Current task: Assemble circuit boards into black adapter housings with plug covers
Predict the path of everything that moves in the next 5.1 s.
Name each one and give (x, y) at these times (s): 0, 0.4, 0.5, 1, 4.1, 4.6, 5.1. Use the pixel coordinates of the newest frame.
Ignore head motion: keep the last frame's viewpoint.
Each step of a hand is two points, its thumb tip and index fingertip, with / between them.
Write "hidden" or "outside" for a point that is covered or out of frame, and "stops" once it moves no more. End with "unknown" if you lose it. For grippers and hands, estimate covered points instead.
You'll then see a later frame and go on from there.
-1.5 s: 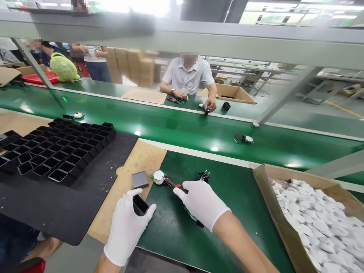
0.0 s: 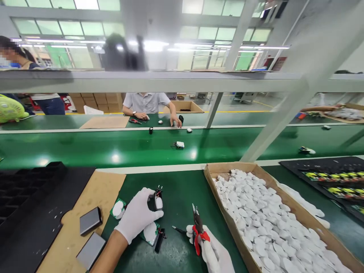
red and black pliers: (197, 227) hidden hidden hidden hidden hidden (209, 268)
black adapter housing: (158, 202) (143, 215) (138, 235) outside hidden hidden outside
green circuit board with plug cover: (159, 199) (146, 211) (136, 234) (136, 267) hidden hidden (167, 247)
left hand: (157, 212)/(156, 198) (155, 221)/(151, 206) (160, 242)/(157, 219) (126, 253)/(138, 241) unknown

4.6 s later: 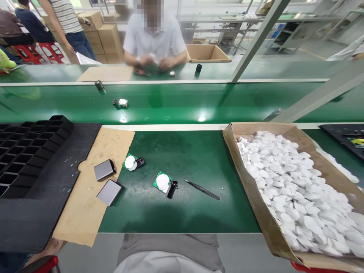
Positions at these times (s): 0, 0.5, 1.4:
red and black pliers: hidden (231, 221) (210, 172)
black adapter housing: hidden (133, 232) (146, 194)
green circuit board with plug cover: hidden (187, 201) (185, 158)

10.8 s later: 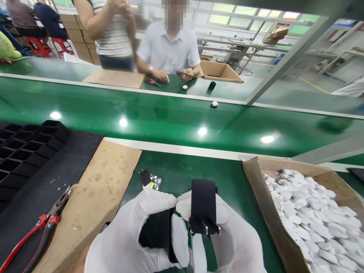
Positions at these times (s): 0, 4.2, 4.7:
black adapter housing: (158, 231) (160, 233) (165, 238)
green circuit board with plug cover: (191, 238) (179, 236) (180, 241)
left hand: (189, 249)/(185, 218) (196, 246)/(191, 206) (178, 232)/(191, 207)
right hand: outside/(185, 214) outside/(171, 200) (188, 215)/(184, 180)

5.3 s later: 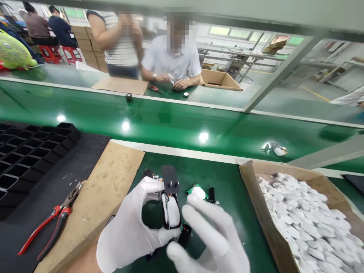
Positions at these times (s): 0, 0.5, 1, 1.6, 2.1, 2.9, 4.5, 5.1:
black adapter housing: (162, 212) (170, 269) outside outside (213, 272) outside outside outside
green circuit board with plug cover: (171, 209) (185, 246) (257, 247) (261, 249) (209, 260) (209, 272) hidden hidden
left hand: (178, 222)/(171, 193) (166, 255)/(177, 240) unknown
right hand: (169, 235)/(186, 203) (179, 272)/(185, 258) outside outside outside/(209, 272) outside outside outside

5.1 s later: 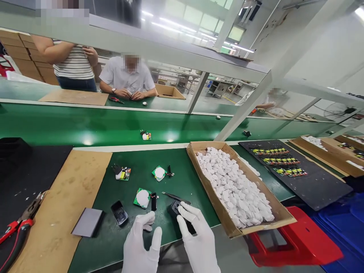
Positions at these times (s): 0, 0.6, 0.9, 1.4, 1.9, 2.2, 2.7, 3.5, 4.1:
black adapter housing: (177, 210) (183, 208) (175, 216) (187, 224) (176, 217) (175, 214) stops
left hand: (154, 225)/(151, 214) (154, 227)/(152, 215) (149, 224)/(148, 216) (149, 224)/(148, 217) (150, 226)/(149, 218) (163, 228)/(160, 209) (167, 224)/(165, 207) (163, 225)/(164, 206) (164, 226)/(164, 204)
right hand: (181, 215)/(177, 208) (188, 214)/(186, 207) (177, 217)/(174, 211) (177, 227)/(177, 208) (175, 221)/(177, 211) (172, 214)/(174, 199) (176, 209)/(173, 203) (173, 215)/(173, 209) (174, 219)/(170, 208)

